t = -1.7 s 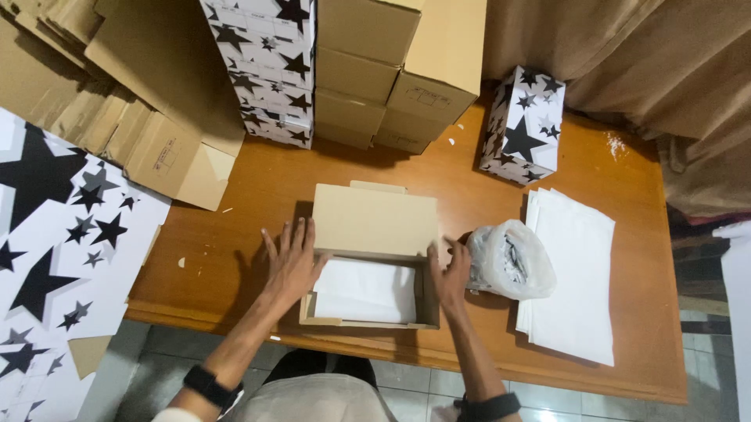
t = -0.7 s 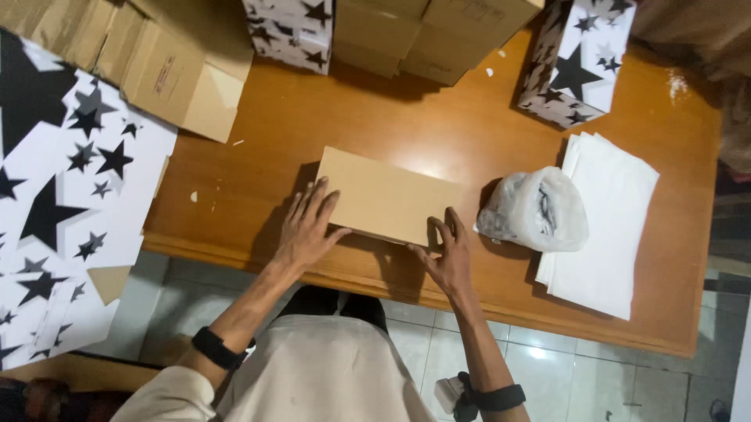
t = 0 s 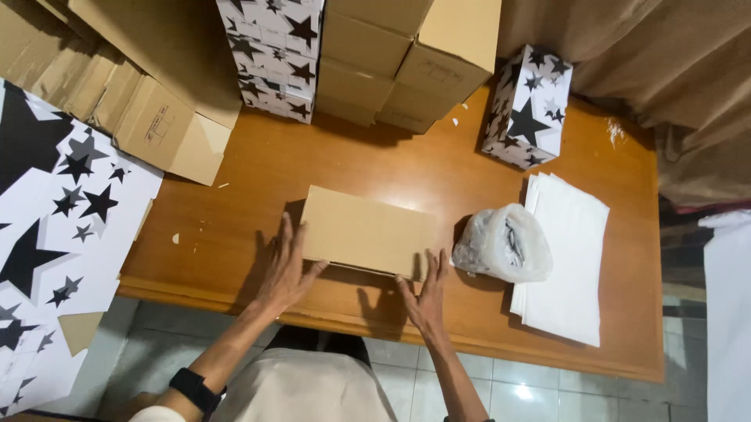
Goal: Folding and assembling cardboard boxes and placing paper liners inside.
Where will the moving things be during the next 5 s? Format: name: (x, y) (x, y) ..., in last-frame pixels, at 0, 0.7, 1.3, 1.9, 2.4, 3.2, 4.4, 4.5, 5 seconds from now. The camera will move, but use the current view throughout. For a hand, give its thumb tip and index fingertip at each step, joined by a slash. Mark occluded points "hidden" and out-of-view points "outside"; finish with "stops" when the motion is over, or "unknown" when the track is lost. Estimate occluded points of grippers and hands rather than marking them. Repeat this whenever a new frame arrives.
brown cardboard box with paper liner: (367, 233) (393, 263) (512, 194) outside outside (479, 12) stops
brown folding cardboard box: hidden hidden hidden hidden hidden (171, 134) (215, 202) (248, 220) (383, 260)
left hand: (326, 266)/(303, 225) (357, 313)/(345, 254) (443, 280)/(439, 206) (458, 81)/(448, 19) (442, 62)/(433, 15) (168, 191)/(150, 178) (119, 272)/(104, 265) (143, 272)/(131, 267) (245, 230)/(265, 227)
right hand: (399, 276)/(430, 249) (401, 291)/(429, 269) (470, 294)/(541, 255) (507, 98)/(547, 44) (491, 67)/(520, 24) (248, 210)/(243, 189) (250, 268)/(271, 189) (300, 285)/(304, 213) (452, 289)/(453, 282)

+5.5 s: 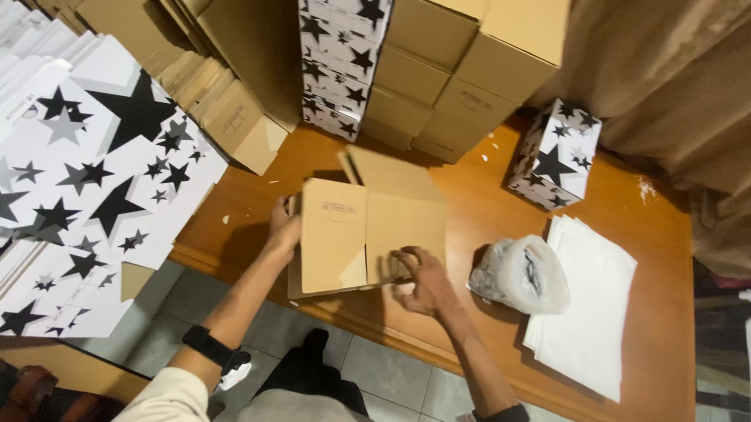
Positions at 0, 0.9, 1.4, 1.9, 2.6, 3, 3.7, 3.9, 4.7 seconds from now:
brown folding cardboard box: (370, 229) (376, 219) (380, 219) (398, 230) (421, 270) (408, 264) (385, 250) (391, 255) (389, 296)
flat brown cardboard box blank: (352, 285) (363, 206) stops
left hand: (313, 204)/(296, 196) (318, 277)/(328, 235) (335, 278)/(341, 228) (358, 241)/(362, 226) (357, 267)/(341, 240) (375, 260)/(343, 228) (358, 255)/(350, 252) (396, 285)/(395, 287) (354, 252)/(346, 240)
right hand: (400, 279)/(397, 254) (430, 269)/(450, 262) (450, 271)/(447, 263) (473, 272)/(470, 273) (501, 261)/(496, 259) (449, 292)/(470, 263) (463, 262)/(478, 238) (417, 306)/(427, 268) (450, 301)/(451, 292)

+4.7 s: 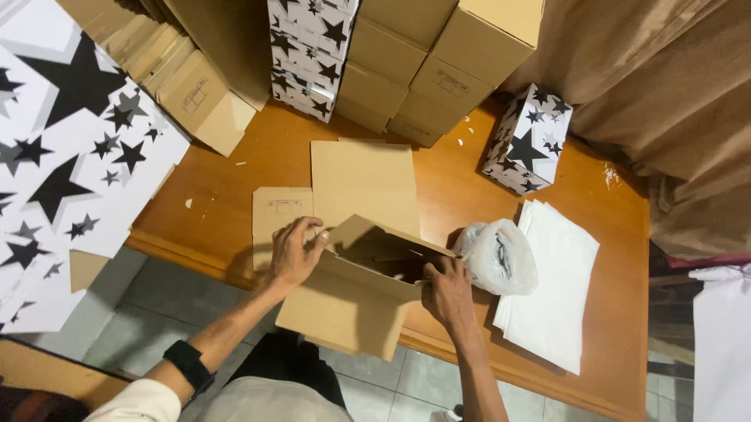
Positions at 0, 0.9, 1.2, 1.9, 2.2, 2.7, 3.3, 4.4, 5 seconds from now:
brown folding cardboard box: (364, 281) (359, 260) (364, 250) (352, 242) (352, 239) (359, 248) (361, 251) (359, 239) (359, 242)
left hand: (327, 237)/(318, 224) (348, 262)/(366, 210) (337, 228)/(344, 188) (325, 189)/(321, 182) (326, 220)/(330, 216) (305, 244)/(332, 237) (342, 221)/(333, 200) (339, 225)/(346, 209) (333, 239)/(333, 221)
right hand: (426, 285)/(426, 276) (394, 294)/(405, 281) (407, 282)/(414, 270) (395, 270)/(403, 265) (407, 253)/(405, 249) (418, 261)/(437, 240) (421, 270)/(451, 247) (395, 254)/(399, 236) (384, 252)/(392, 237)

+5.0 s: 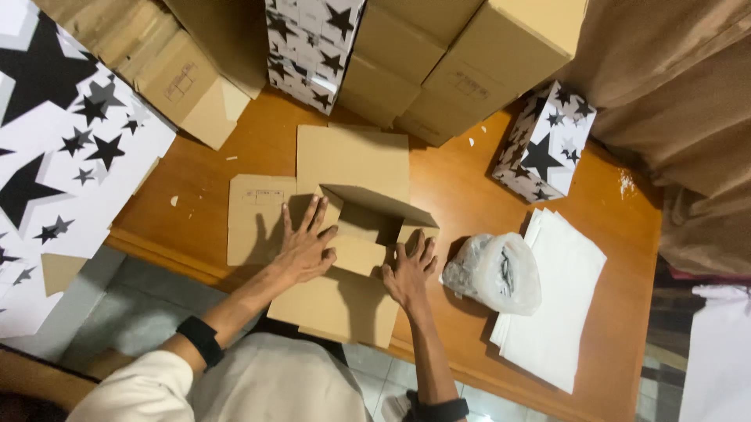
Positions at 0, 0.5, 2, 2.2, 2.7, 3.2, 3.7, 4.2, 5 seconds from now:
brown folding cardboard box: (358, 256) (362, 259) (372, 266) (366, 270) (370, 265) (421, 216) (384, 222) (380, 221) (372, 218)
left hand: (331, 253)/(332, 231) (345, 266)/(327, 211) (348, 272)/(343, 236) (350, 271)/(330, 214) (341, 246)/(308, 203) (323, 211)/(324, 202) (310, 228)/(302, 207) (333, 243)/(347, 233) (318, 250)/(318, 251)
right hand: (383, 268)/(393, 251) (410, 254)/(433, 229) (424, 250)/(455, 223) (406, 262)/(421, 242) (422, 256)/(449, 237) (490, 258)/(507, 249) (430, 279)/(438, 277) (329, 267)/(327, 261) (384, 275)/(387, 278)

